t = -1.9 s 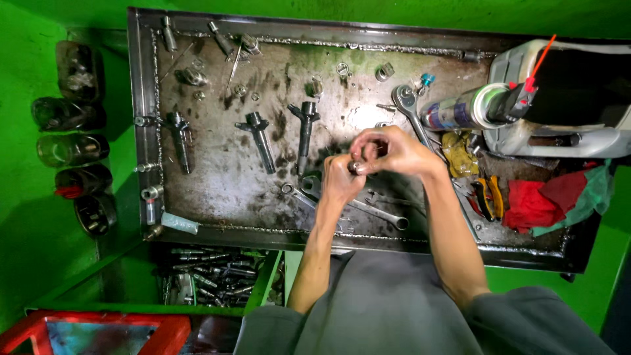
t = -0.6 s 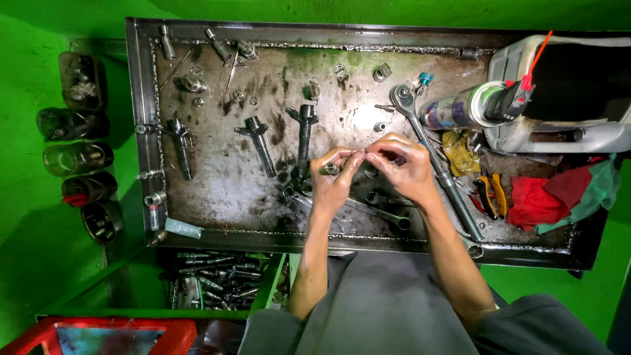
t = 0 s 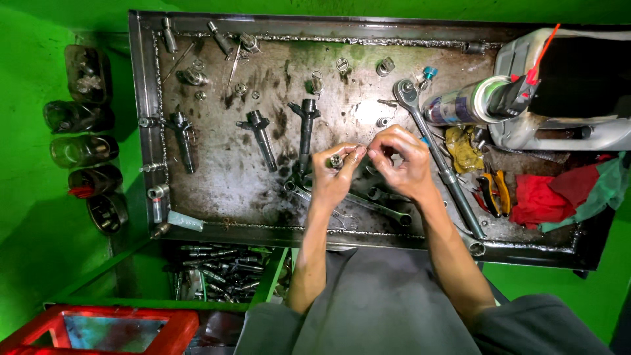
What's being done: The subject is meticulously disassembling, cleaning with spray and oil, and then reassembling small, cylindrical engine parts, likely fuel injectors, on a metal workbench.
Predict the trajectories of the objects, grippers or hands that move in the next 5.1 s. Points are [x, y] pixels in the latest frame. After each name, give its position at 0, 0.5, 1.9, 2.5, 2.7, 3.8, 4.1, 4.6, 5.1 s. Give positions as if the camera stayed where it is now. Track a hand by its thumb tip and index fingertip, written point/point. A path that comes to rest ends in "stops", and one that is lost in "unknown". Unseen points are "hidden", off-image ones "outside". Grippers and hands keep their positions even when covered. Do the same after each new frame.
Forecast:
dark fuel injector body: [335, 163] [350, 164] [328, 155] [335, 155] [348, 156] [356, 160] [354, 160] [333, 158] [321, 141]
left hand: [360, 148]/[365, 154] [364, 166]/[365, 149] [350, 144]/[348, 146] [368, 147]/[360, 148] [364, 156]/[361, 147] [357, 164]/[361, 154] [371, 163]/[360, 161] [360, 150]/[354, 150] [343, 127]/[340, 133]
right hand: [366, 148]/[371, 149] [362, 168]/[364, 162] [352, 92]/[358, 81] [372, 138]/[374, 138] [355, 158]/[359, 156] [372, 174]/[371, 164] [358, 164]/[358, 146] [342, 77]/[345, 75] [346, 91]/[345, 88]

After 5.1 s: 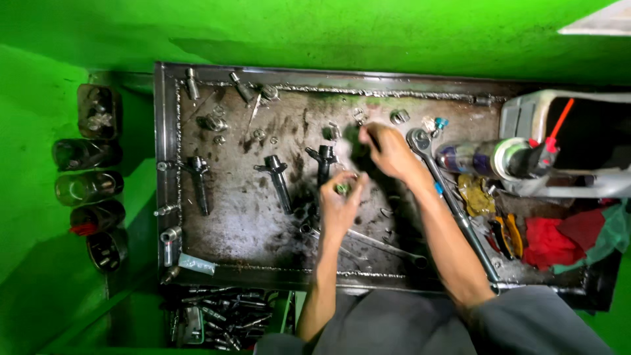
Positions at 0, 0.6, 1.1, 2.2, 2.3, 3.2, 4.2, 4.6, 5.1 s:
dark fuel injector body: [342, 188] [383, 200] [386, 200] [384, 201] [381, 199] [372, 184] [375, 195] stops
small silver injector nozzle: [404, 151] [404, 151] [404, 151] [404, 151] [404, 151] [414, 160] [397, 195] [398, 199] [397, 201]
left hand: [365, 176]/[360, 180] [409, 197]/[412, 180] [400, 202]/[398, 184] [398, 211]/[395, 198] [397, 209]/[389, 196] [377, 188]/[376, 174] [384, 189]/[385, 188] [387, 206]/[394, 202] [390, 211]/[395, 212]
right hand: [362, 139]/[361, 135] [412, 187]/[410, 185] [403, 209]/[402, 211] [389, 210]/[392, 194] [391, 196]/[391, 185] [413, 167]/[419, 153] [396, 207]/[403, 197] [396, 214]/[411, 204] [404, 210]/[411, 206]

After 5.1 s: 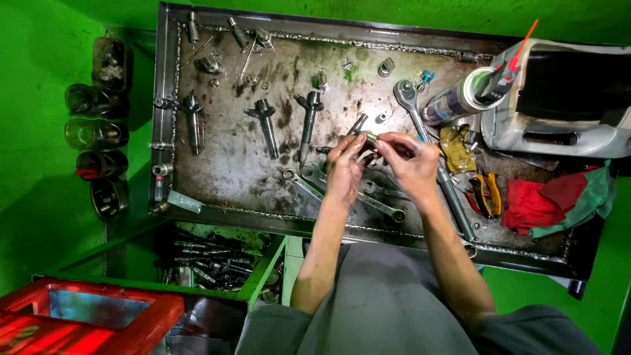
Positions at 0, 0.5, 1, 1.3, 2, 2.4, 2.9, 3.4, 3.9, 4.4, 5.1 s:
small silver injector nozzle: [370, 136] [364, 143] [362, 143] [363, 144] [360, 146] [361, 147] [362, 147] [360, 148] [366, 154] stops
left hand: [361, 144]/[367, 148] [359, 143]/[359, 142] [359, 147]/[360, 141] [364, 141]/[360, 141] [356, 144]/[357, 144] [359, 147]/[358, 144] [357, 147]/[359, 146] [359, 149]/[357, 144] [361, 147]/[359, 166] [357, 146]/[358, 166] [361, 157]/[363, 165]
right hand: [374, 142]/[380, 137] [370, 150]/[369, 153] [375, 150]/[370, 155] [370, 149]/[369, 150] [366, 150]/[368, 148] [370, 149]/[366, 154] [372, 145]/[368, 152] [369, 149]/[367, 151] [371, 156]/[369, 155] [369, 158]/[367, 159] [374, 159]/[374, 159]

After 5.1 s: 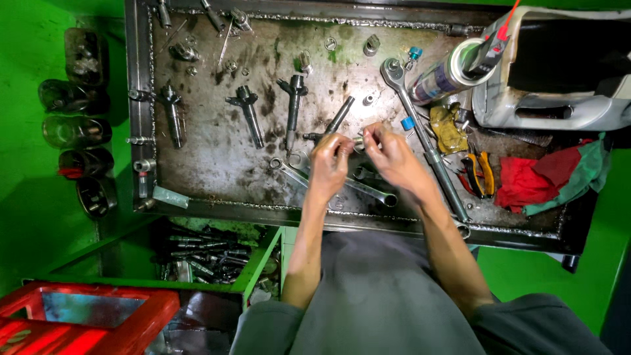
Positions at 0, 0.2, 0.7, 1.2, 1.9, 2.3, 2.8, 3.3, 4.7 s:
small silver injector nozzle: [357, 141] [359, 141] [359, 144] [368, 152] [410, 171] [464, 160] [479, 160] [461, 161] [392, 153]
yellow and black pliers: [478, 171] [478, 171] [478, 171] [478, 171] [478, 171] [470, 160] [523, 185] [507, 187] [496, 171]
left hand: [349, 142]/[352, 150] [351, 142]/[350, 149] [352, 145]/[353, 153] [361, 151]/[360, 165] [410, 176]/[413, 173] [464, 165]/[464, 160] [481, 164]/[482, 162] [462, 166]/[464, 167] [395, 167]/[389, 161]
right hand: [364, 143]/[364, 143] [364, 140]/[364, 140] [370, 141]/[369, 139] [374, 154]/[378, 148] [417, 174]/[419, 169] [455, 174]/[467, 168] [502, 199]/[506, 197] [490, 203]/[489, 193] [482, 186]/[497, 160]

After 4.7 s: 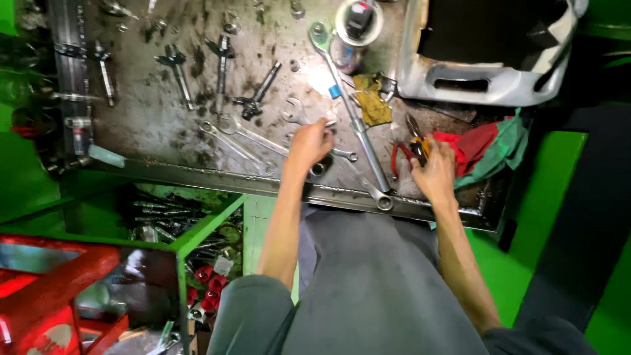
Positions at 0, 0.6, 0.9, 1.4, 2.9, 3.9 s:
small silver injector nozzle: [329, 123] [284, 121] [270, 105] [262, 43] [255, 40] [264, 88]
spray can with red straw: [355, 35] [356, 33] [367, 47] [285, 119] [285, 103] [367, 8]
left hand: [331, 138]/[327, 132] [297, 120]/[298, 120] [277, 100]/[271, 112] [249, 28]/[267, 35] [256, 47]/[274, 46] [260, 83]/[262, 81]
right hand: [412, 159]/[428, 134] [312, 37]/outside [339, 41]/[372, 6] [254, 136]/[272, 93] [257, 113]/[265, 76] [341, 10]/outside

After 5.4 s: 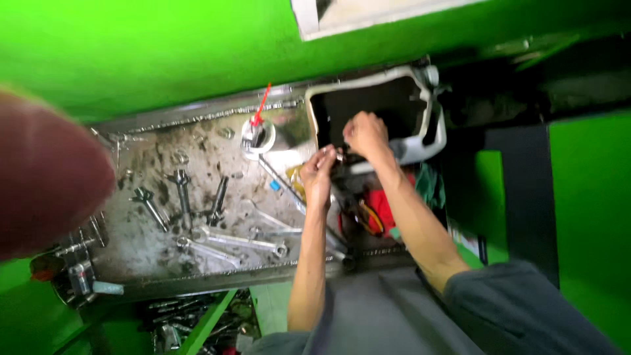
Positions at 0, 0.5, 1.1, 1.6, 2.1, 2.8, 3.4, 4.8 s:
dark fuel injector body: [218, 200] [218, 200] [218, 200] [218, 200] [218, 200] [218, 200] [218, 200] [242, 197]
small silver injector nozzle: [336, 154] [330, 148] [276, 199] [221, 224] [197, 231] [205, 222] [206, 218] [248, 190]
left hand: [333, 153]/[331, 146] [324, 143]/[323, 140] [270, 196]/[273, 189] [214, 221]/[214, 217] [193, 225]/[197, 220] [195, 220]/[198, 214] [198, 220]/[198, 214] [247, 200]/[240, 196]
right hand: [346, 131]/[346, 137] [349, 150]/[345, 142] [284, 211]/[286, 196] [232, 224]/[226, 225] [201, 234]/[201, 233] [213, 220]/[212, 221] [213, 216]/[215, 217] [246, 199]/[249, 186]

